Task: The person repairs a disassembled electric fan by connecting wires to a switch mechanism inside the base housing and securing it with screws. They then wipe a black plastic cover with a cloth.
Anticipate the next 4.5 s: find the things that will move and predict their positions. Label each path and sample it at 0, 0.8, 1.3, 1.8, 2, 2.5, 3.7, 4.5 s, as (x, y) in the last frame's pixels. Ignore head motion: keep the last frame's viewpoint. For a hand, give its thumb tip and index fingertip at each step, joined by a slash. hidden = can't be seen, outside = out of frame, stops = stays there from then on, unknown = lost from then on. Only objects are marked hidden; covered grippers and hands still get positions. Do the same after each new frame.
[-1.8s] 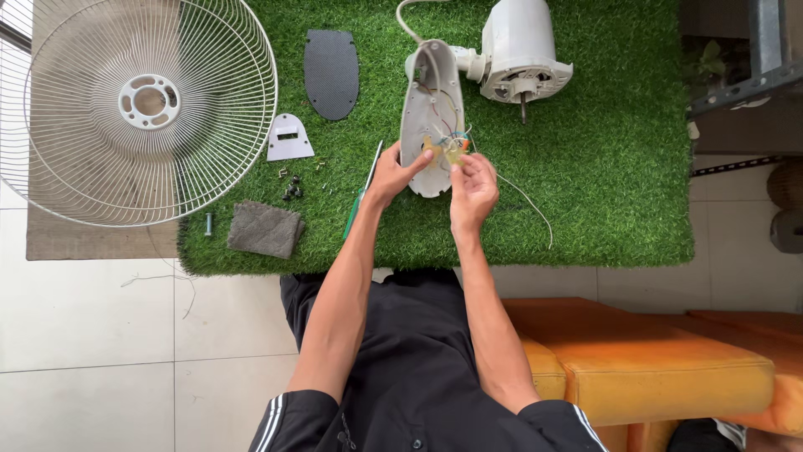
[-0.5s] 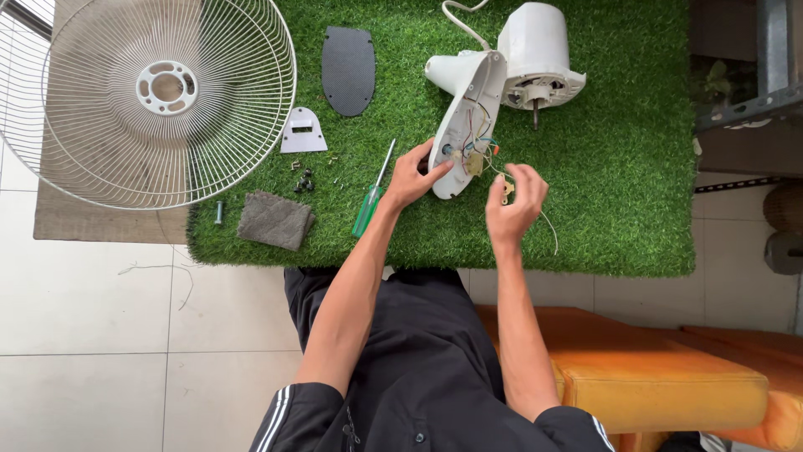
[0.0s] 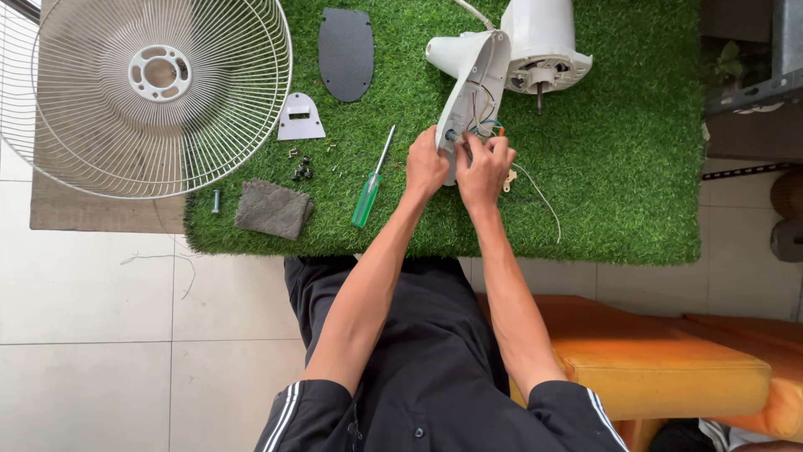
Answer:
white fan base housing: (476, 103) (475, 97) (468, 98) (454, 97) stops
round switch board with wires: (477, 144) (477, 144) (477, 144) (477, 144) (475, 138) (474, 139) (498, 100) (489, 132)
small white plastic switch rotor: hidden hidden (474, 136) (490, 143) (496, 146) (511, 153) stops
right hand: (456, 147)/(467, 134) (453, 142)/(458, 132) (476, 140)/(482, 134) (483, 161)/(502, 141) (466, 146)/(473, 138) (458, 147)/(461, 145) (494, 109)/(494, 108) (486, 136)/(489, 139)

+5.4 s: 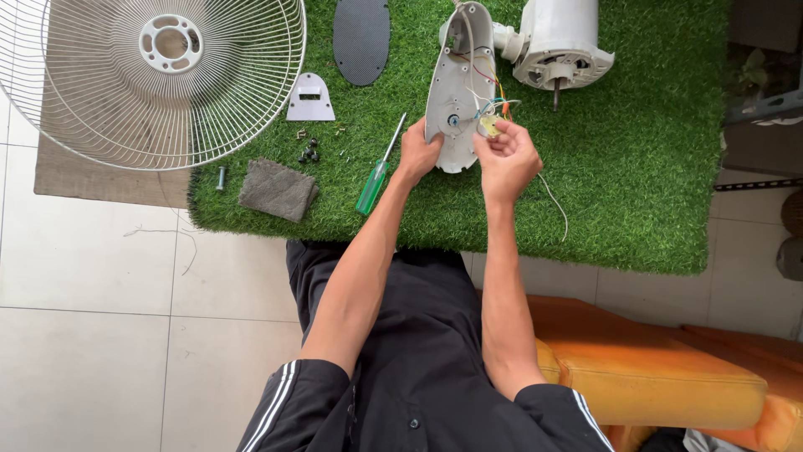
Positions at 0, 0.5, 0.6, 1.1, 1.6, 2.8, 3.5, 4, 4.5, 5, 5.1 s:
round switch board with wires: (489, 126) (484, 127) (485, 129) (500, 123) (463, 131) (461, 129) (463, 127) (455, 128) (466, 130) (473, 126) (474, 121)
right hand: (480, 131)/(495, 122) (499, 127)/(490, 137) (501, 130)/(490, 139) (519, 134)/(505, 135) (467, 142)/(466, 140) (469, 139)/(465, 139) (474, 137)/(471, 135) (465, 139)/(463, 139) (474, 140)/(470, 136) (483, 140)/(478, 137) (485, 138)/(481, 136)

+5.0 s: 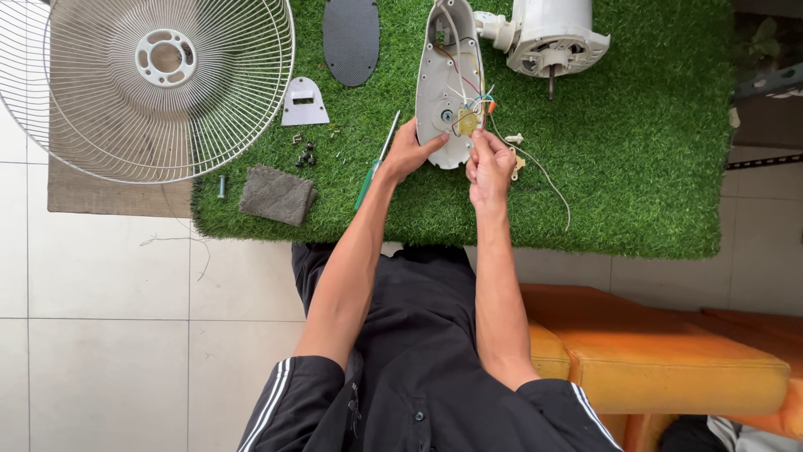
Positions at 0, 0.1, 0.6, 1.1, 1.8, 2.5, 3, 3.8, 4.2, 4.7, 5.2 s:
round switch board with wires: (467, 122) (467, 117) (484, 101) (431, 123) (445, 120) (449, 132) (453, 129) (449, 121) stops
small white plastic switch rotor: (514, 139) (514, 139) (514, 139) (514, 139) (514, 139) (514, 139) (514, 139) (514, 139) (514, 139) (522, 128) (455, 138)
thin white pull string: (546, 175) (546, 175) (546, 175) (546, 175) (546, 175) (531, 166) (529, 168) (495, 159) (514, 209) stops
left hand: (447, 140)/(440, 121) (446, 137)/(442, 119) (444, 140)/(438, 118) (441, 138)/(439, 121) (437, 143)/(432, 123) (441, 139)/(435, 121) (446, 150)/(433, 113) (439, 114)/(432, 109) (442, 118)/(436, 109) stops
right hand: (476, 135)/(471, 133) (478, 134)/(473, 131) (483, 124)/(477, 120) (437, 139)/(435, 140) (492, 116)/(509, 89) (458, 172)/(454, 166) (456, 171)/(457, 149) (522, 159)/(528, 147) (498, 159)/(529, 137) (520, 123)/(521, 120) (450, 139)/(456, 128)

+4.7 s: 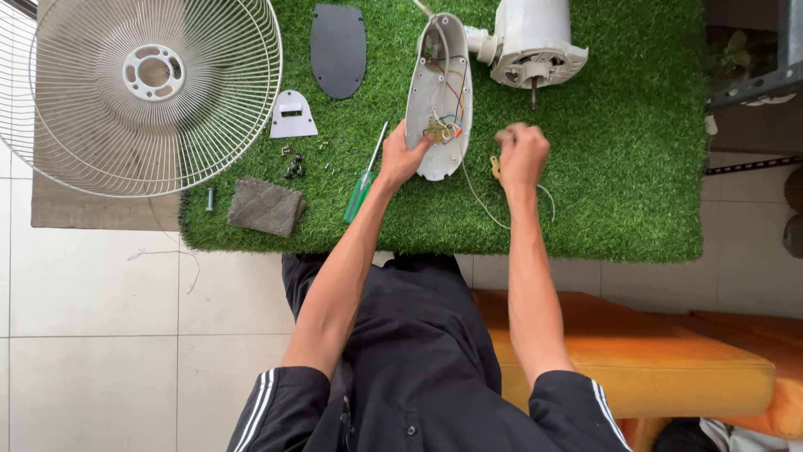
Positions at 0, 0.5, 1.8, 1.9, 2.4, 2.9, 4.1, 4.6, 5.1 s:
round switch board with wires: (439, 131) (440, 131) (435, 135) hidden hidden hidden (457, 135) (455, 131) (443, 138)
small white plastic switch rotor: (506, 136) (440, 147) (441, 142) (424, 134) (440, 140) hidden (438, 133) stops
right hand: (504, 131)/(505, 128) (436, 147)/(441, 137) (446, 146)/(451, 135) (428, 138)/(429, 129) (438, 144)/(447, 136) (430, 138)/(437, 134) (458, 152)/(470, 148) (446, 149)/(451, 144) (436, 152)/(437, 144)

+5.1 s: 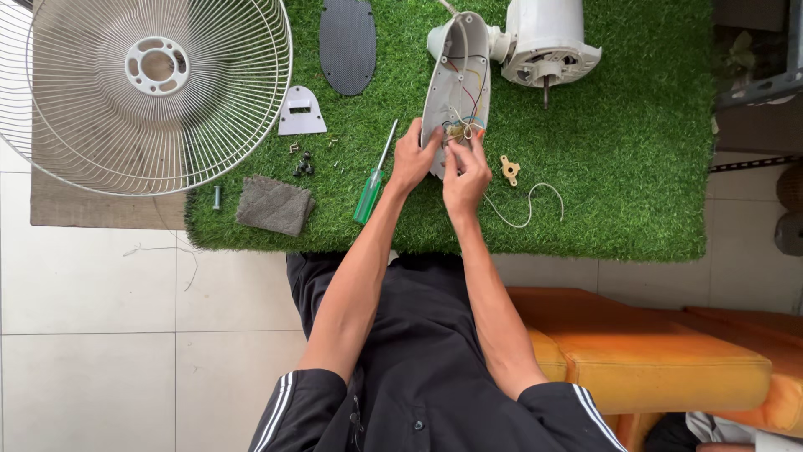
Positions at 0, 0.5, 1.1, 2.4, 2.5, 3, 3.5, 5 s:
right hand: (448, 147)/(450, 140) (446, 144)/(461, 133) (451, 135)/(466, 121) (453, 146)/(461, 135) (451, 145)/(463, 133) (448, 145)/(459, 137) (452, 150)/(455, 139) (460, 141)/(467, 152)

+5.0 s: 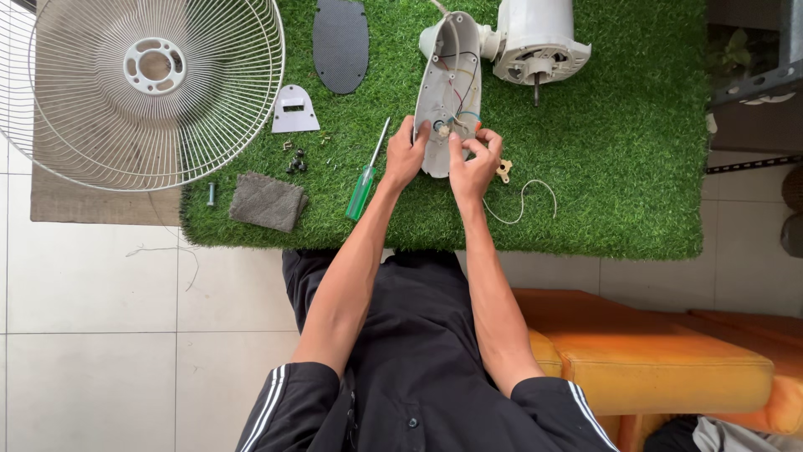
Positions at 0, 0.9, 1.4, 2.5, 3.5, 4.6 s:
tan plastic switch bracket: (503, 169) (501, 167) (474, 132) (440, 125) (446, 132) (443, 132)
right hand: (453, 138)/(460, 150) (497, 172)/(517, 153) (465, 142)/(484, 121) (432, 139)/(447, 120) (437, 140)/(450, 123) (459, 133)/(478, 115)

